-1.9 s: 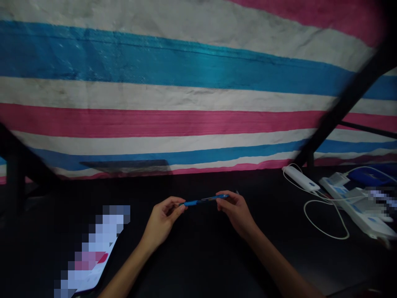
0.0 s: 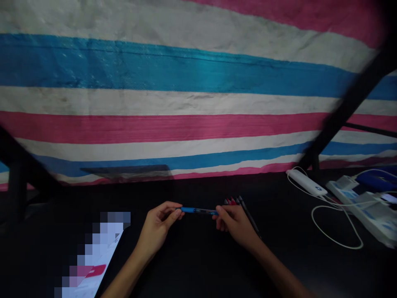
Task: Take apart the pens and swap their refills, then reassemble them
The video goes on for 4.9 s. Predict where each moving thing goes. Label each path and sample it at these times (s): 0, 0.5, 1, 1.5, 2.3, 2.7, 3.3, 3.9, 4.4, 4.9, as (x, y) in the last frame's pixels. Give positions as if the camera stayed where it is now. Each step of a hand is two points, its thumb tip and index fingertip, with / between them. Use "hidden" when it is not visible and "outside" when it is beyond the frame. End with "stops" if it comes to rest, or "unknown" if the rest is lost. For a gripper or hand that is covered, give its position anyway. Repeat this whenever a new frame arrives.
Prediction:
blue pen: (200, 211) (200, 210) (199, 212) (205, 211) (210, 210) (220, 207) (221, 211) (224, 212) (215, 218) (227, 223)
left hand: (182, 210)/(183, 207) (183, 210)/(184, 207) (182, 211)/(183, 210) (187, 212)/(188, 220) (199, 226)/(199, 235) (198, 228)/(199, 224) (193, 224)/(196, 227) stops
right hand: (215, 211)/(212, 214) (215, 213)/(214, 210) (213, 216)/(211, 214) (219, 210)/(217, 208) (222, 197)/(220, 197) (231, 174)/(224, 189) (224, 177)/(228, 192) (228, 175)/(232, 191) (209, 207)/(207, 197) (223, 208)/(224, 197)

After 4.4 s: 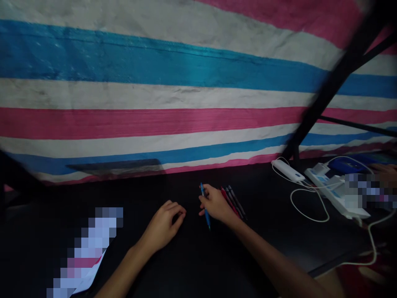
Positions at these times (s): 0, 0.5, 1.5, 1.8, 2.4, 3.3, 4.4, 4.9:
blue pen: (205, 206) (217, 211) (219, 200) (218, 198) (185, 202) (186, 203) (181, 203) (181, 203)
bunch of red, blue and black pens: (233, 202) (231, 200) (225, 197) (225, 196) (184, 197) (184, 192) stops
left hand: (186, 213)/(190, 216) (185, 214)/(189, 217) (184, 214)/(187, 218) (184, 214)/(188, 218) (175, 206)/(178, 197) (176, 204)/(178, 185) (153, 193)/(147, 203) (152, 195)/(147, 205)
right hand: (199, 197)/(198, 188) (213, 198)/(214, 188) (218, 200)/(221, 187) (219, 204)/(224, 189) (184, 207)/(176, 191) (196, 179)/(194, 173) (236, 177)/(241, 186) (236, 181)/(244, 188)

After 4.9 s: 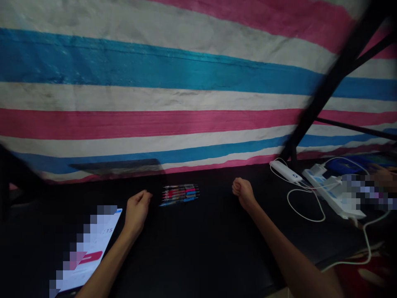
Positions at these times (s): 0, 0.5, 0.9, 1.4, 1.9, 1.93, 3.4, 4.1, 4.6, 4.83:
blue pen: (179, 201) (179, 201) (184, 205) (181, 205) (190, 200) (191, 200) (188, 212) (186, 213) (190, 199) (191, 199)
left hand: (152, 195)/(147, 204) (170, 201)/(170, 199) (183, 210)/(189, 202) (181, 199)/(184, 198) (182, 203)/(179, 200) (181, 203)/(178, 200) (177, 213)/(182, 207) (180, 210)/(175, 219) (177, 203)/(178, 199) (176, 200)/(176, 207)
right hand: (233, 181)/(241, 188) (228, 181)/(232, 191) (197, 216)/(201, 216) (202, 204)/(202, 207) (203, 202)/(202, 200) (204, 201)/(203, 199) (200, 210)/(199, 216) (198, 215)/(192, 211) (205, 198)/(202, 196) (205, 202)/(203, 199)

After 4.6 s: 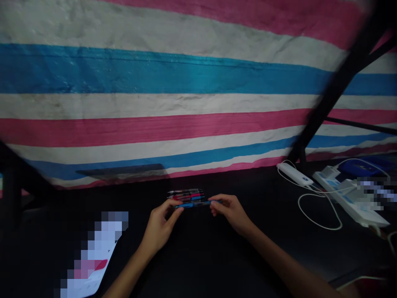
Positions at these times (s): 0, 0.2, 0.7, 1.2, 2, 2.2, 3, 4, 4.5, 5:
blue pen: (195, 204) (196, 205) (195, 205) (195, 202) (196, 203) (197, 204) (200, 198) stops
left hand: (182, 209)/(184, 204) (181, 206)/(181, 213) (179, 205)/(180, 201) (181, 206)/(182, 201) (182, 207)/(184, 204) (183, 208)/(185, 204) (179, 205)/(180, 200) (176, 204)/(177, 198) stops
right hand: (212, 204)/(208, 201) (211, 208)/(209, 205) (211, 202)/(207, 207) (214, 197)/(211, 206) (213, 204)/(211, 204) (213, 203)/(210, 201) (218, 199)/(217, 193) (222, 194)/(221, 189) stops

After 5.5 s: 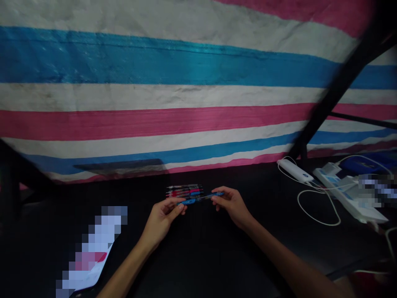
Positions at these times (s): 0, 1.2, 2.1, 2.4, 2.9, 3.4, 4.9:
blue pen: (200, 199) (197, 200) (196, 202) (195, 203) (200, 205) (203, 205) (208, 202)
left hand: (185, 206)/(186, 200) (183, 205)/(184, 199) (183, 204)/(184, 201) (181, 203)/(183, 200) (187, 206)/(184, 223) (189, 208)/(188, 222) (200, 218)/(200, 224)
right hand: (213, 198)/(212, 194) (210, 206)/(209, 196) (211, 201)/(213, 209) (208, 206)/(209, 207) (210, 206)/(212, 199) (211, 202)/(215, 203) (216, 189)/(211, 194)

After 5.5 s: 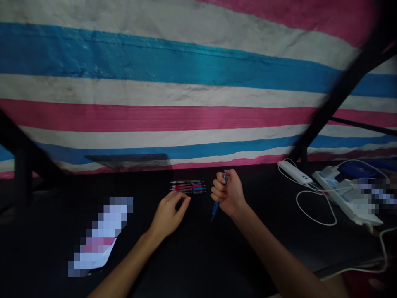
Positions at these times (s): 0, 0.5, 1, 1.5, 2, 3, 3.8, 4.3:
blue pen: (219, 197) (222, 197) (228, 200) (228, 197) (231, 203) (238, 203) (234, 202) (234, 202)
black pen with grey grip: (192, 192) (192, 192) (192, 192) (192, 192) (192, 192) (191, 191) (209, 193) (203, 194)
left hand: (189, 199)/(192, 201) (180, 198)/(182, 197) (177, 194)/(179, 192) (177, 195)/(180, 192) (178, 198)/(183, 193) (178, 198)/(181, 196) (206, 214)/(204, 214) (189, 199)/(189, 193)
right hand: (224, 169)/(227, 183) (228, 169)/(230, 183) (236, 170)/(236, 184) (233, 169)/(231, 182) (224, 192)/(222, 192) (230, 192)/(231, 189) (206, 213)/(203, 214) (210, 207)/(209, 207)

